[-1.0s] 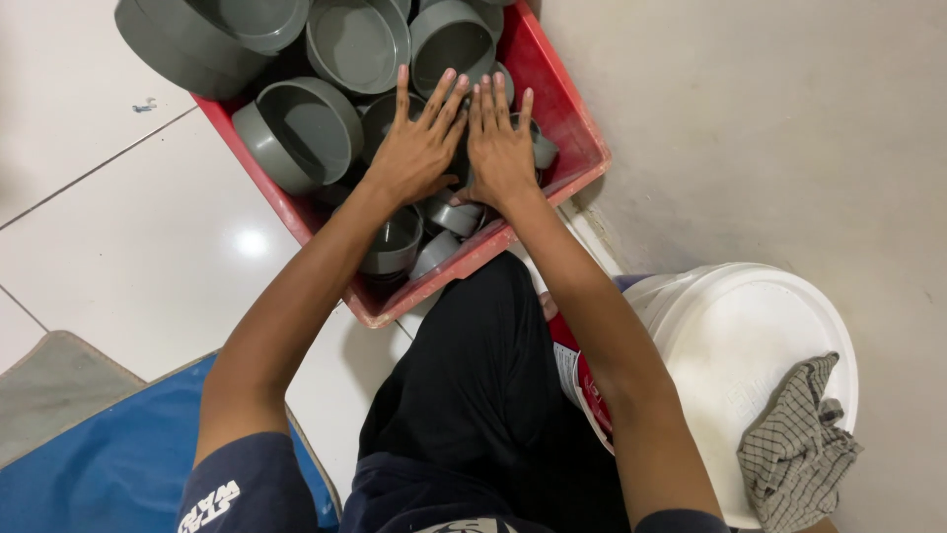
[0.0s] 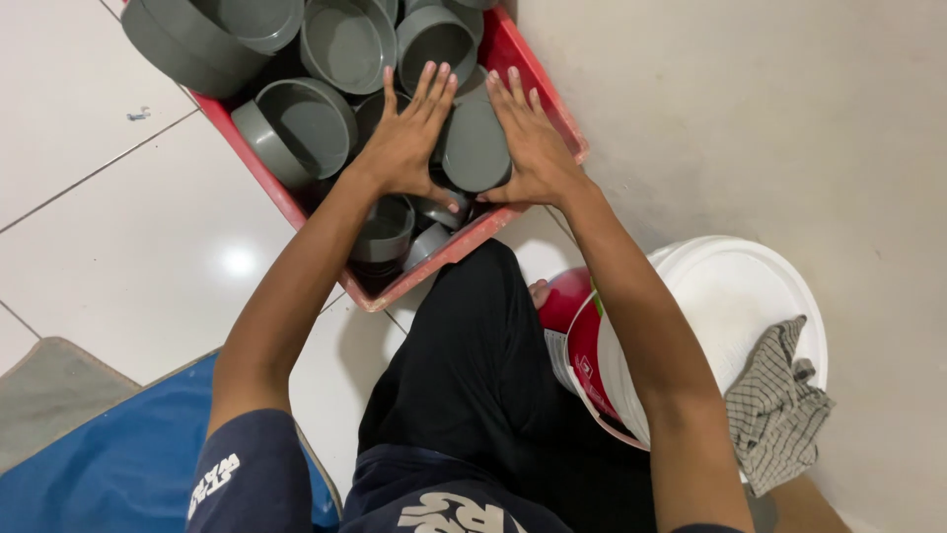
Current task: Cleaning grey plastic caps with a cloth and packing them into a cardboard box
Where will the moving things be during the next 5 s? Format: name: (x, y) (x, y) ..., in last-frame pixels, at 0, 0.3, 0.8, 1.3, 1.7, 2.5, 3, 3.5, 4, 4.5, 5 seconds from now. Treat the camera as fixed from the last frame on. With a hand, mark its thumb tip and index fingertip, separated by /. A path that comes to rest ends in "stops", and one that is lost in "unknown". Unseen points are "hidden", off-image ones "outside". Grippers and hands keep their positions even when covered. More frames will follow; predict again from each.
grey plastic cap: (476, 144) (578, 214) (759, 383) (757, 388) (779, 408) (754, 395) (750, 393) (761, 389) (754, 390) (766, 398) (773, 399)
checkered cloth: (775, 404) (775, 404) (775, 404) (768, 418) (811, 444) (804, 439) (803, 440) (806, 440) (807, 436) (815, 432) (804, 437)
left hand: (460, 217)/(456, 81) (544, 284)/(585, 126) (710, 429)/(791, 335) (709, 438)/(781, 334) (739, 464)/(804, 359) (710, 430)/(794, 336) (716, 431)/(789, 335) (715, 435)/(798, 332) (708, 425)/(799, 328) (732, 446)/(807, 339) (737, 451)/(808, 341)
right hand: (475, 206)/(490, 83) (553, 288)/(634, 139) (838, 425)/(881, 396) (791, 407)/(793, 396) (857, 451)/(861, 429) (729, 438)/(768, 391) (735, 430)/(763, 384) (730, 428)/(764, 383) (722, 424)/(774, 377) (781, 417)/(790, 376) (793, 440)/(806, 399)

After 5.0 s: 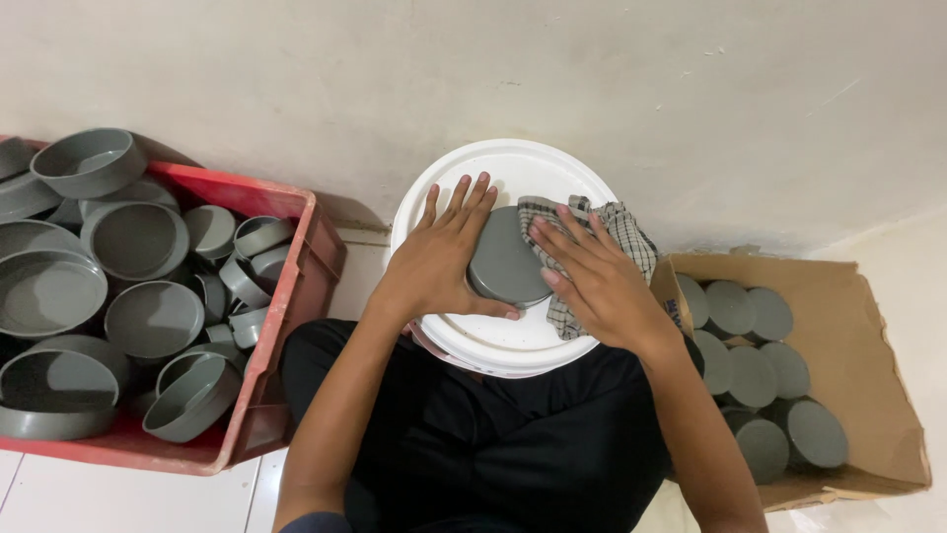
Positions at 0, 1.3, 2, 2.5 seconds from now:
right hand: (545, 276)/(528, 236) (541, 275)/(527, 235) (504, 289)/(503, 226) (534, 271)/(524, 225)

